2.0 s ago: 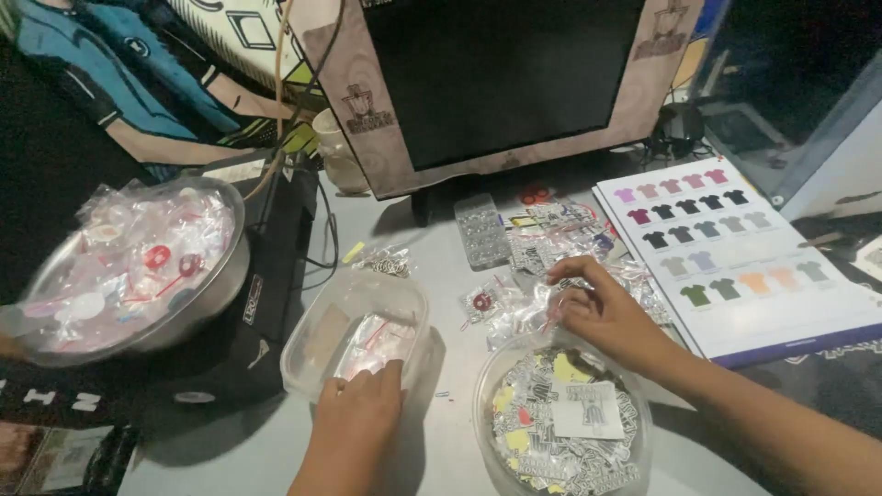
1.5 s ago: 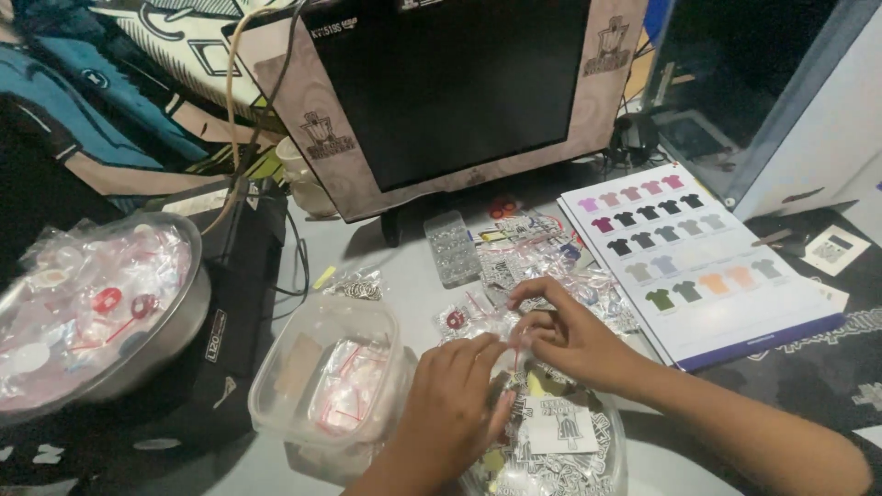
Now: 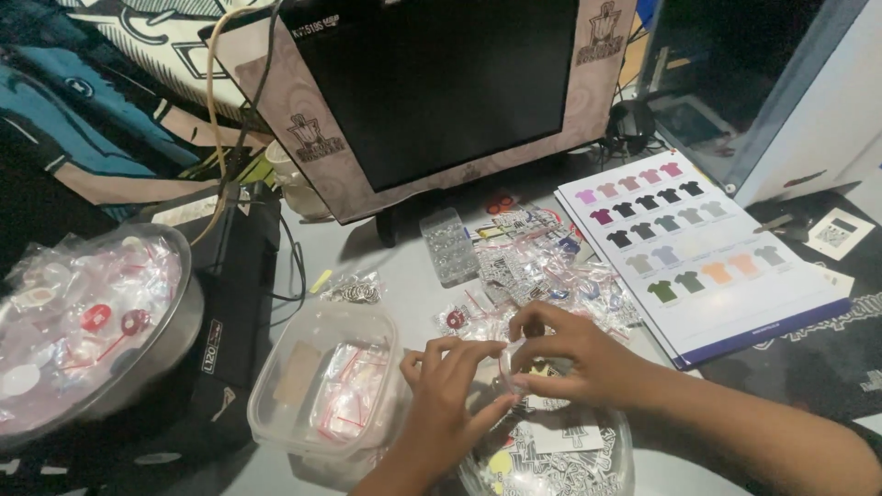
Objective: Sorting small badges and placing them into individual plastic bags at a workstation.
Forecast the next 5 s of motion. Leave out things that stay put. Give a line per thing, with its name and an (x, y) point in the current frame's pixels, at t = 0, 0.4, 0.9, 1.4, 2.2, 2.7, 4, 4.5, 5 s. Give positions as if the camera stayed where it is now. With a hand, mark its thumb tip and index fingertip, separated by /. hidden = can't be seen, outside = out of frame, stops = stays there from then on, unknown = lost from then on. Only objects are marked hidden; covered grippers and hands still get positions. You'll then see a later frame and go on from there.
small clear zip bag with red seal: (493, 369) (491, 373) (490, 373) (490, 370) (482, 374) (479, 369) (495, 381) (507, 385) (514, 390)
black-and-white logo sticker: hidden hidden hidden hidden hidden hidden (512, 363) (514, 376) (519, 385)
left hand: (517, 399)/(504, 353) (515, 400)/(501, 357) (491, 374)/(490, 358) (496, 378)/(491, 356) (507, 390)/(482, 350) (505, 387)/(485, 341) (523, 399)/(503, 355) (531, 401)/(510, 360) (538, 402)/(516, 364)
right hand: (515, 383)/(516, 380) (515, 398)/(500, 382) (514, 366)/(509, 367) (517, 375)/(511, 369) (519, 363)/(507, 349) (523, 411)/(523, 400) (512, 366)/(527, 363) (515, 379)/(512, 367) (511, 384)/(539, 384)

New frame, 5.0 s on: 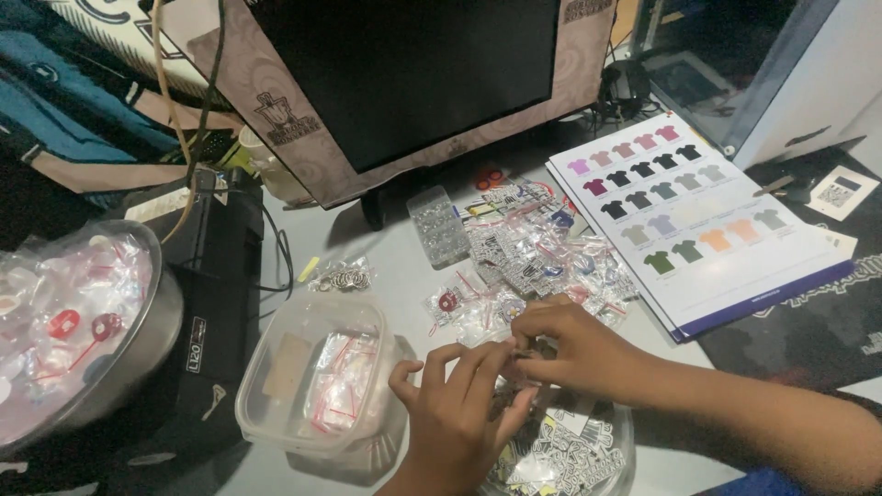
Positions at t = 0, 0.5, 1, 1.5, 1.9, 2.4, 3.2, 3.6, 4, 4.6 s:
small clear zip bag with red seal: (507, 373) (497, 369) (521, 375) (472, 349) (475, 354) (476, 352) (491, 369) (498, 375) (506, 380) (499, 372)
black-and-white logo sticker: hidden hidden hidden hidden (507, 387) (501, 334) (509, 343) (515, 353) (512, 371) (502, 368)
left hand: (532, 385)/(508, 349) (521, 381)/(493, 341) (533, 392)/(521, 363) (490, 367)/(467, 319) (496, 371)/(473, 324) (501, 374)/(477, 330) (512, 385)/(490, 337) (521, 394)/(501, 341) (530, 397)/(515, 349) (518, 388)/(495, 337)
right hand: (505, 367)/(533, 366) (503, 356)/(509, 360) (518, 378)/(535, 373) (517, 362)/(512, 364) (511, 397)/(519, 387) (521, 333)/(502, 311) (520, 366)/(500, 324) (508, 361)/(501, 345) (512, 381)/(516, 374) (510, 352)/(502, 359)

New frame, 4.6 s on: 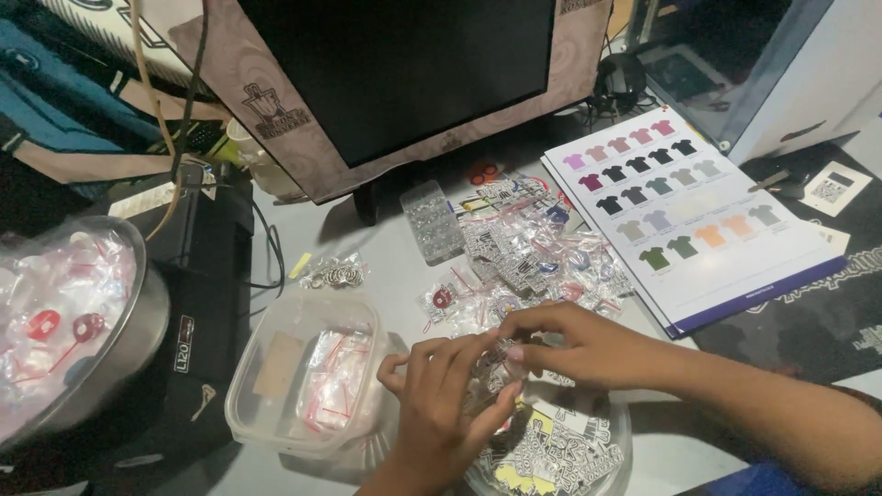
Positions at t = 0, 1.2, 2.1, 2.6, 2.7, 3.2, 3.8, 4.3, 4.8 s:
small clear zip bag with red seal: (495, 371) (496, 371) (493, 345) (493, 342) (494, 341) (497, 336) (495, 342) (492, 345) (490, 347)
black-and-white logo sticker: (498, 366) (499, 366) (489, 346) (487, 342) (489, 341) (490, 340) (489, 343) (484, 344) (482, 347)
left hand: (515, 386)/(491, 335) (522, 389)/(494, 337) (473, 354)/(471, 334) (470, 353)/(467, 337) (470, 352)/(466, 335) (491, 364)/(472, 334) (499, 369)/(476, 330) (489, 363)/(472, 332) (489, 365)/(474, 333)
right hand: (506, 350)/(497, 357) (505, 347)/(511, 359) (510, 327)/(506, 335) (507, 325)/(510, 341) (510, 319)/(512, 341) (508, 317)/(517, 338) (505, 331)/(516, 339) (510, 344)/(512, 345) (506, 341)/(518, 346)

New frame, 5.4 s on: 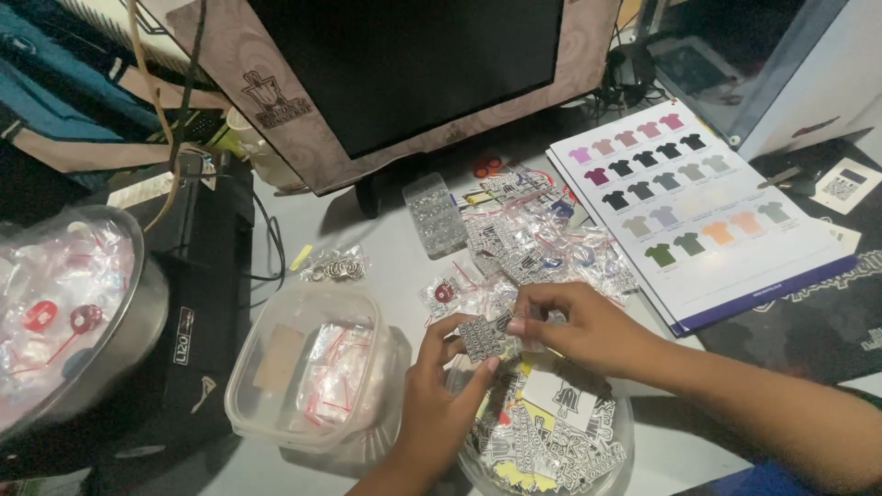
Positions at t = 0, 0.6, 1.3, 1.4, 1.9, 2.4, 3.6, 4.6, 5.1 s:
small clear zip bag with red seal: (492, 338) (491, 336) (489, 338) (488, 338) (490, 345) (490, 362) (474, 359) (465, 354) (474, 358)
black-and-white logo sticker: (484, 338) (484, 338) (479, 335) (480, 335) (485, 342) (482, 362) (467, 360) stops
black-and-white logo sticker: hidden hidden hidden hidden hidden hidden hidden (506, 371) (507, 325)
left hand: (496, 361)/(475, 323) (482, 355)/(479, 318) (478, 355)/(465, 311) (480, 358)/(468, 314) (475, 351)/(485, 329) (520, 389)/(485, 315) (504, 373)/(478, 328) (490, 361)/(461, 318) (501, 376)/(479, 328)
right hand: (506, 323)/(524, 340) (507, 327)/(519, 340) (510, 337)/(503, 329) (509, 333)/(509, 335) (505, 343)/(508, 344) (511, 351)/(501, 318) (527, 444)/(522, 425) (514, 370)/(501, 366) (518, 330)/(529, 325)

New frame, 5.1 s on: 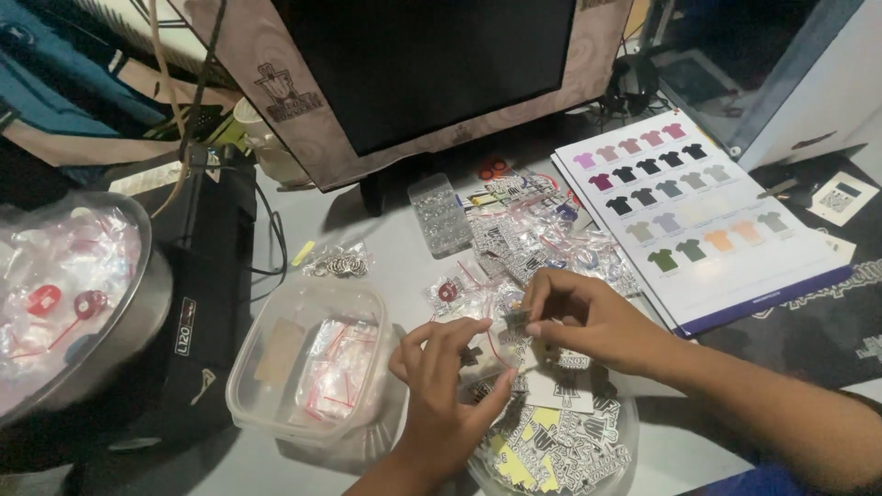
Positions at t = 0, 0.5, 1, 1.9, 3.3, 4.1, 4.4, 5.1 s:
small clear zip bag with red seal: (482, 357) (492, 364) (505, 375) (507, 371) (542, 267) (513, 273) (513, 273) hidden
small clear zip bag with red seal: hidden hidden hidden hidden hidden (342, 355) (328, 335) (493, 365)
black-and-white logo sticker: (515, 325) (515, 330) (515, 362) (508, 367) hidden hidden hidden hidden
left hand: (509, 376)/(489, 327) (518, 378)/(500, 328) (530, 388)/(519, 343) (531, 391)/(515, 340) (465, 415)/(442, 407) (310, 359)/(325, 366) (329, 334)/(327, 326) (479, 378)/(478, 375)
right hand: (527, 331)/(537, 325) (511, 355)/(495, 310) (514, 373)/(514, 371) (505, 378)/(526, 373) (555, 253)/(553, 206) (537, 284)/(533, 251) (535, 287)/(534, 251) (510, 368)/(514, 339)

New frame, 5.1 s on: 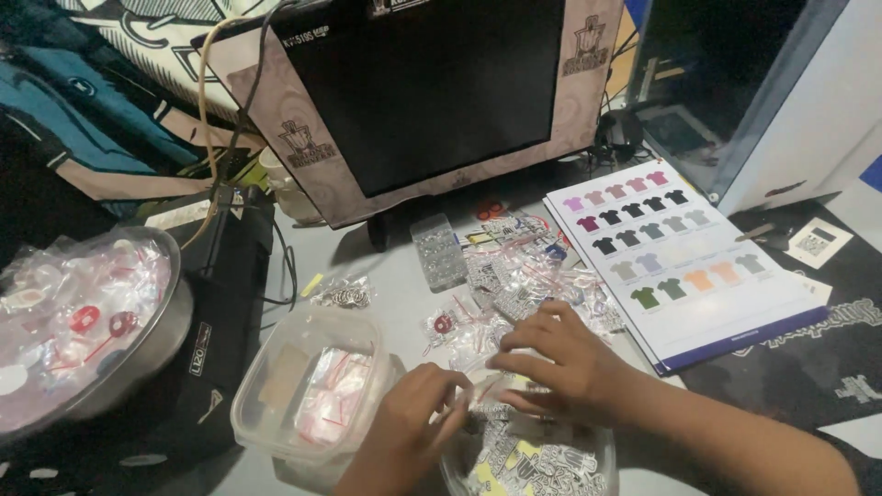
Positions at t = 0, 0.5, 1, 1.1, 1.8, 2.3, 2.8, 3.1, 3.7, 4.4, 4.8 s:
small clear zip bag with red seal: (478, 390) (481, 367) (481, 393) (480, 394) (480, 393) (475, 387) (467, 385) (467, 384) (468, 384) (476, 389) (485, 401)
left hand: (466, 402)/(464, 399) (466, 381)/(463, 362) (505, 407)/(474, 362) (506, 403)/(476, 368) (494, 398)/(478, 363) (494, 405)/(472, 359) (491, 401)/(471, 359) (490, 400)/(469, 358) (488, 399)/(470, 359) (496, 406)/(479, 357) (510, 422)/(491, 372)
right hand: (494, 393)/(496, 365) (508, 358)/(499, 351) (496, 389)/(504, 388) (497, 395)/(500, 392) (501, 402)/(493, 389) (501, 372)/(493, 366) (501, 420)/(497, 393) (504, 426)/(495, 387) (505, 407)/(505, 401) (513, 375)/(501, 350) (495, 392)/(489, 372)

